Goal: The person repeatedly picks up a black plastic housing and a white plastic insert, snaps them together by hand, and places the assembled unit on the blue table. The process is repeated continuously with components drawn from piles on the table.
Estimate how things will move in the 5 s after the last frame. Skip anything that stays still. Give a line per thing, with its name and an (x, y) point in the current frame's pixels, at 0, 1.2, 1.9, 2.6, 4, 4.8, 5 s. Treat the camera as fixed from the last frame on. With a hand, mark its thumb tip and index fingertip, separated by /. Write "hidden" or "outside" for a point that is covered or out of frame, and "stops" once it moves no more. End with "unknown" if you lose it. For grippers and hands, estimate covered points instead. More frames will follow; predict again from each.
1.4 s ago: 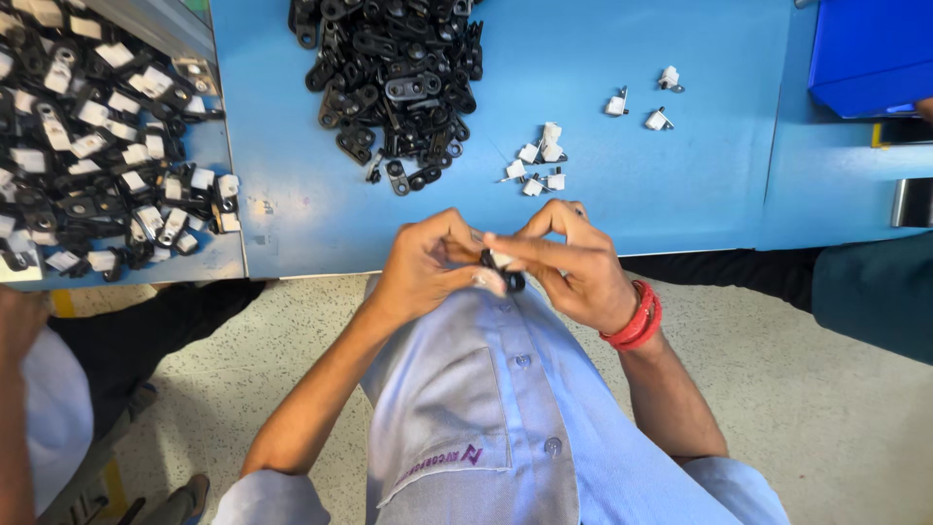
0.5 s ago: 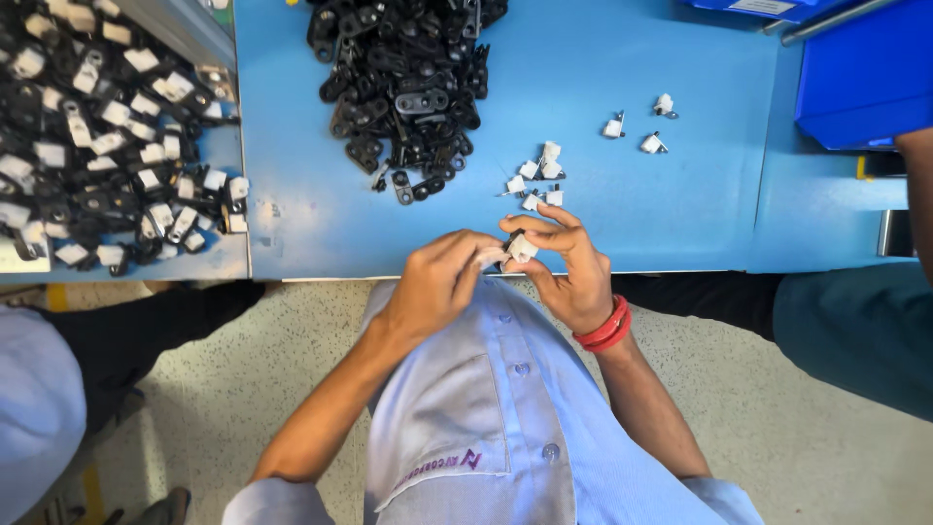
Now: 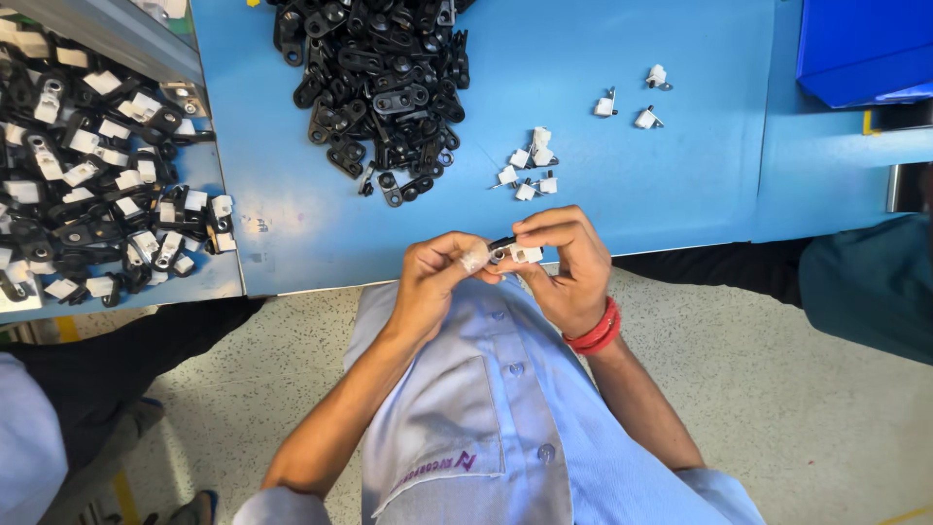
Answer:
black plastic housing: (504, 245) (486, 250) (462, 236) (125, 135) hidden hidden hidden
white plastic insert: (525, 254) (492, 276) (478, 239) (132, 123) hidden hidden hidden
black plastic housing: hidden hidden hidden hidden (422, 233) (453, 302) (472, 292)
white plastic insert: hidden hidden hidden hidden (446, 238) (471, 301) (467, 278)
white plastic insert: (656, 76) (656, 76) (656, 76) (637, 72) hidden hidden hidden
left hand: (479, 251)/(489, 252) (458, 256)/(477, 239) (455, 245)/(466, 218) (139, 157)/(98, 129) (417, 254)/(399, 217) (442, 284)/(461, 284) (456, 287)/(445, 266)
right hand: (507, 259)/(530, 241) (478, 302)/(502, 262) (481, 248)/(469, 217) (605, 101)/(605, 76) (456, 240)/(445, 219) (476, 298)/(465, 291) (475, 278)/(463, 255)

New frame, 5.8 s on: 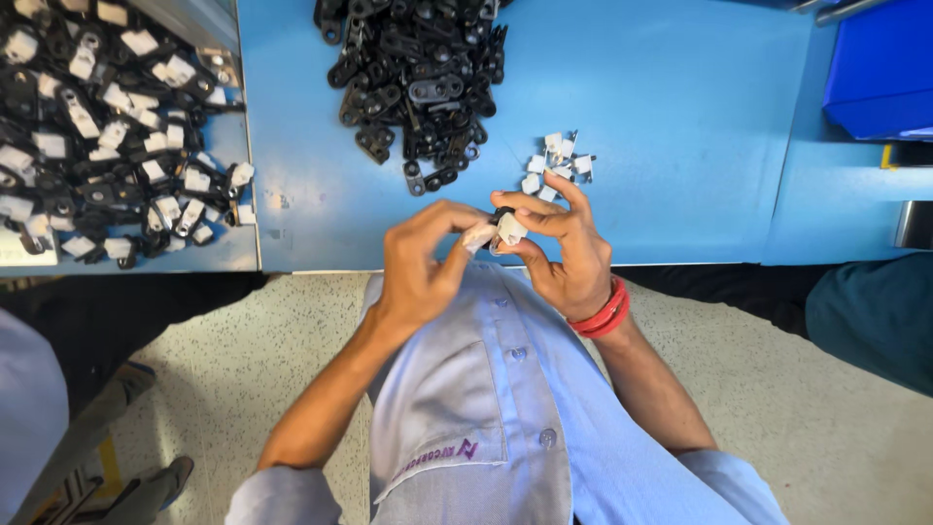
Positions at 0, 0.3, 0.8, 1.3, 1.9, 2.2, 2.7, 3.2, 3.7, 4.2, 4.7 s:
black plastic housing: (501, 220) (518, 219) (507, 217) (506, 236) (509, 207) (498, 195) hidden hidden hidden hidden hidden
white plastic insert: (510, 229) (536, 225) (530, 233) (512, 263) (510, 236) (515, 202) hidden hidden hidden hidden hidden
black plastic housing: (440, 178) (440, 178) (440, 178) (440, 178) (440, 178) (440, 178) (440, 178) (440, 178) (479, 228) (490, 258) (477, 255)
white plastic insert: hidden hidden hidden hidden hidden hidden hidden (588, 148) (499, 231) (503, 244) (487, 253)
left hand: (477, 232)/(480, 227) (490, 241)/(501, 226) (486, 216)/(499, 212) (489, 210)/(502, 224) (490, 226)/(500, 195) (478, 220)/(484, 178) (99, 138)/(64, 107) (343, 186)/(340, 158) (469, 223)/(469, 225) (466, 243)/(475, 240) (467, 270)/(461, 260)
right hand: (505, 237)/(528, 221) (519, 235)/(550, 214) (509, 239)/(541, 223) (482, 279)/(517, 241) (484, 266)/(519, 219) (504, 216)/(517, 183) (543, 154)/(558, 125) (586, 157)/(587, 141) (505, 241)/(505, 218) (513, 242)/(502, 226) (495, 259)/(482, 234)

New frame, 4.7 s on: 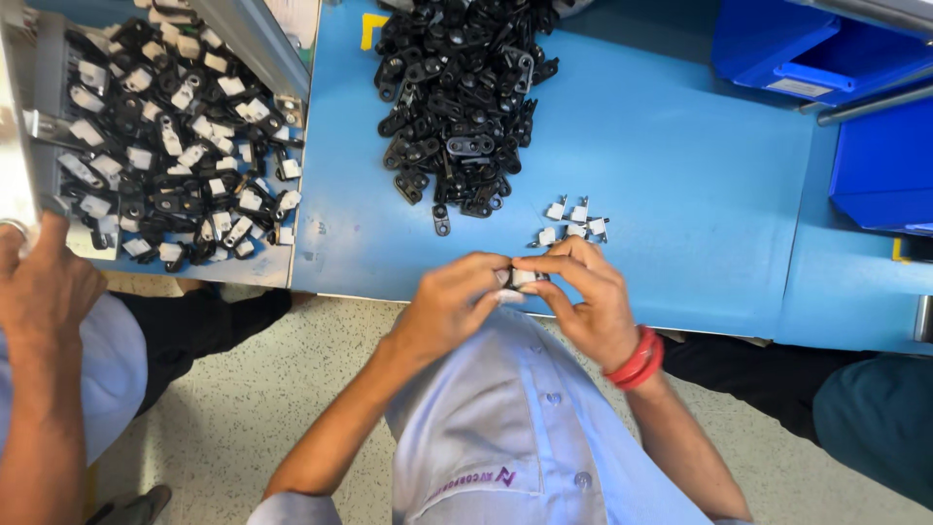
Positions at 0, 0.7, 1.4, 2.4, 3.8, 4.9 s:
black plastic housing: (509, 280) (529, 265) (530, 263) (525, 257) hidden hidden
white plastic insert: (522, 277) (535, 278) (548, 281) (524, 286) hidden hidden
black plastic housing: (440, 220) (440, 220) (440, 220) (440, 220) (440, 220) (512, 287)
left hand: (500, 293)/(495, 283) (517, 277)/(524, 283) (506, 269)/(513, 268) (508, 264)/(515, 251) (264, 154)/(230, 114) (494, 266)/(507, 272)
right hand: (529, 284)/(520, 260) (525, 285)/(552, 267) (532, 280)/(552, 264) (507, 309)/(538, 272) (570, 199)/(559, 184) (537, 277)/(536, 256)

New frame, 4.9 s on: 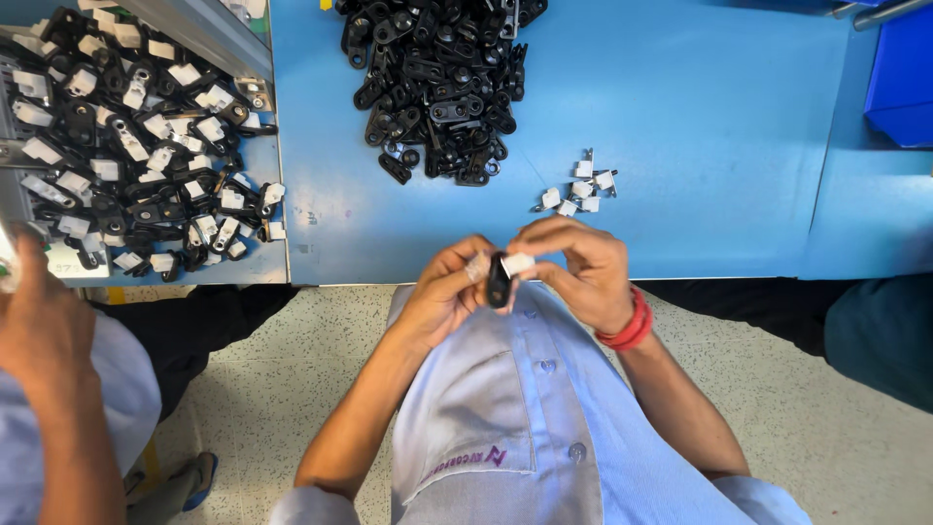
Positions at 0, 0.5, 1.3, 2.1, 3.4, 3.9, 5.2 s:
black plastic housing: (497, 281) (512, 242) (528, 267) (523, 270) (276, 175) hidden hidden
white plastic insert: (518, 264) (520, 242) (549, 269) (528, 296) (279, 160) hidden hidden
black plastic housing: (394, 168) (394, 168) (394, 168) (394, 168) (394, 168) (394, 168) (449, 214)
white plastic insert: hidden hidden (619, 134) (619, 134) (619, 134) (606, 112) hidden
left hand: (482, 258)/(497, 262) (495, 263)/(487, 249) (495, 276)/(509, 264) (504, 262)/(504, 262) (292, 195)/(267, 164) (298, 146)/(287, 110) (449, 231)/(447, 195)
right hand: (524, 268)/(521, 247) (531, 251)/(525, 227) (524, 285)/(559, 254) (515, 319)/(531, 277) (587, 207)/(626, 166) (613, 150)/(612, 124) (472, 219)/(476, 189)

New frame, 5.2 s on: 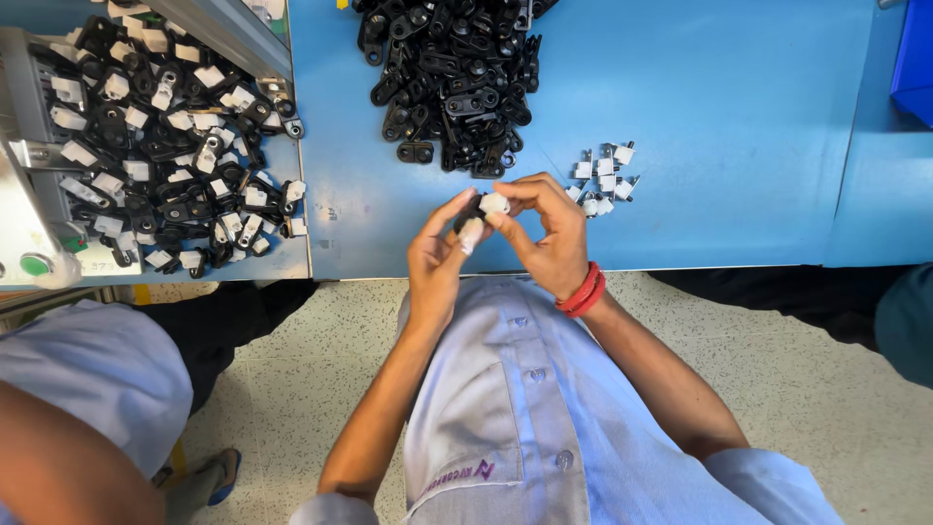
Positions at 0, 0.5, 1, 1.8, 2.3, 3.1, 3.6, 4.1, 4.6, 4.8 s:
black plastic housing: (471, 213) (482, 294) (495, 248) (503, 249) (499, 262) (540, 238) (467, 207) hidden hidden hidden
white plastic insert: (494, 206) (506, 289) (510, 247) (523, 265) (522, 288) (544, 271) (476, 204) hidden hidden hidden
black plastic housing: hidden hidden hidden hidden hidden hidden hidden hidden (426, 150) (449, 169)
white plastic insert: hidden hidden hidden hidden hidden hidden hidden (631, 167) (576, 203) (560, 214)
left hand: (471, 229)/(468, 193) (477, 267)/(512, 274) (491, 265)/(482, 247) (491, 262)/(498, 255) (493, 258)/(495, 252) (503, 263)/(512, 236) (454, 218)/(445, 191) (216, 134)/(192, 100) (429, 170)/(423, 140) (447, 185)/(441, 162)
right hand: (494, 217)/(498, 188) (527, 275)/(511, 276) (509, 264)/(507, 227) (511, 273)/(534, 248) (507, 314)/(523, 269) (517, 298)/(554, 247) (536, 233)/(541, 184) (622, 166)/(634, 158) (565, 209)/(576, 183) (552, 225)/(549, 197)

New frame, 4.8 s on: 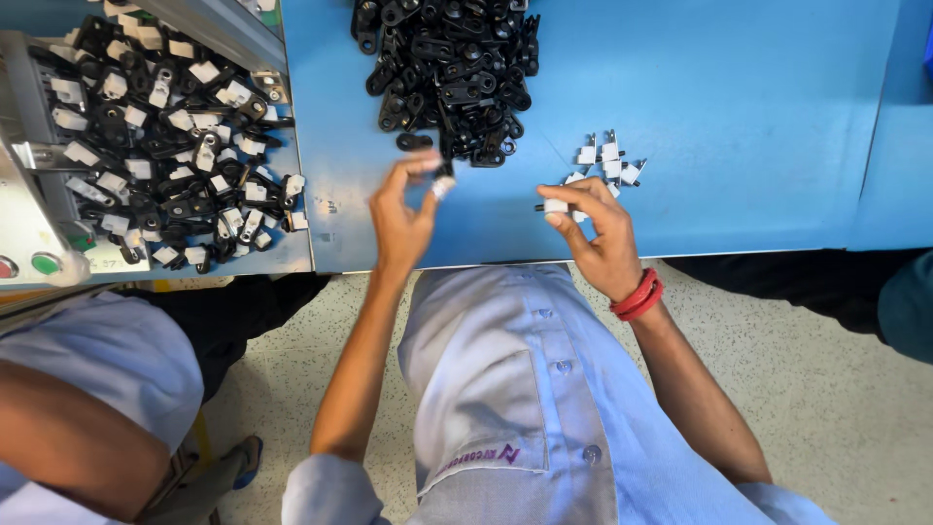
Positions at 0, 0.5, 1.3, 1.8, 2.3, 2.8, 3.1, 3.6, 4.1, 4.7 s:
black plastic housing: (445, 165) (498, 267) (523, 236) (541, 241) (530, 230) (524, 240) (537, 246) (546, 233) (443, 191) hidden
white plastic insert: (555, 207) (531, 271) (536, 235) (548, 253) (548, 245) (537, 269) (548, 275) (554, 266) (456, 186) hidden
left hand: (443, 181)/(436, 158) (490, 248)/(514, 259) (510, 264)/(498, 249) (522, 256)/(526, 251) (513, 240)/(522, 236) (510, 234)/(511, 235) (506, 230)/(519, 234) (526, 265)/(539, 228) (438, 215)/(430, 190) (420, 178)/(414, 155)
right hand: (548, 218)/(544, 190) (537, 271)/(525, 256) (542, 251)/(536, 218) (532, 272)/(568, 242) (536, 247)/(562, 225) (521, 291)/(540, 251) (530, 296)/(552, 255) (531, 288)/(565, 242) (541, 241)/(553, 190) (624, 202)/(639, 189)

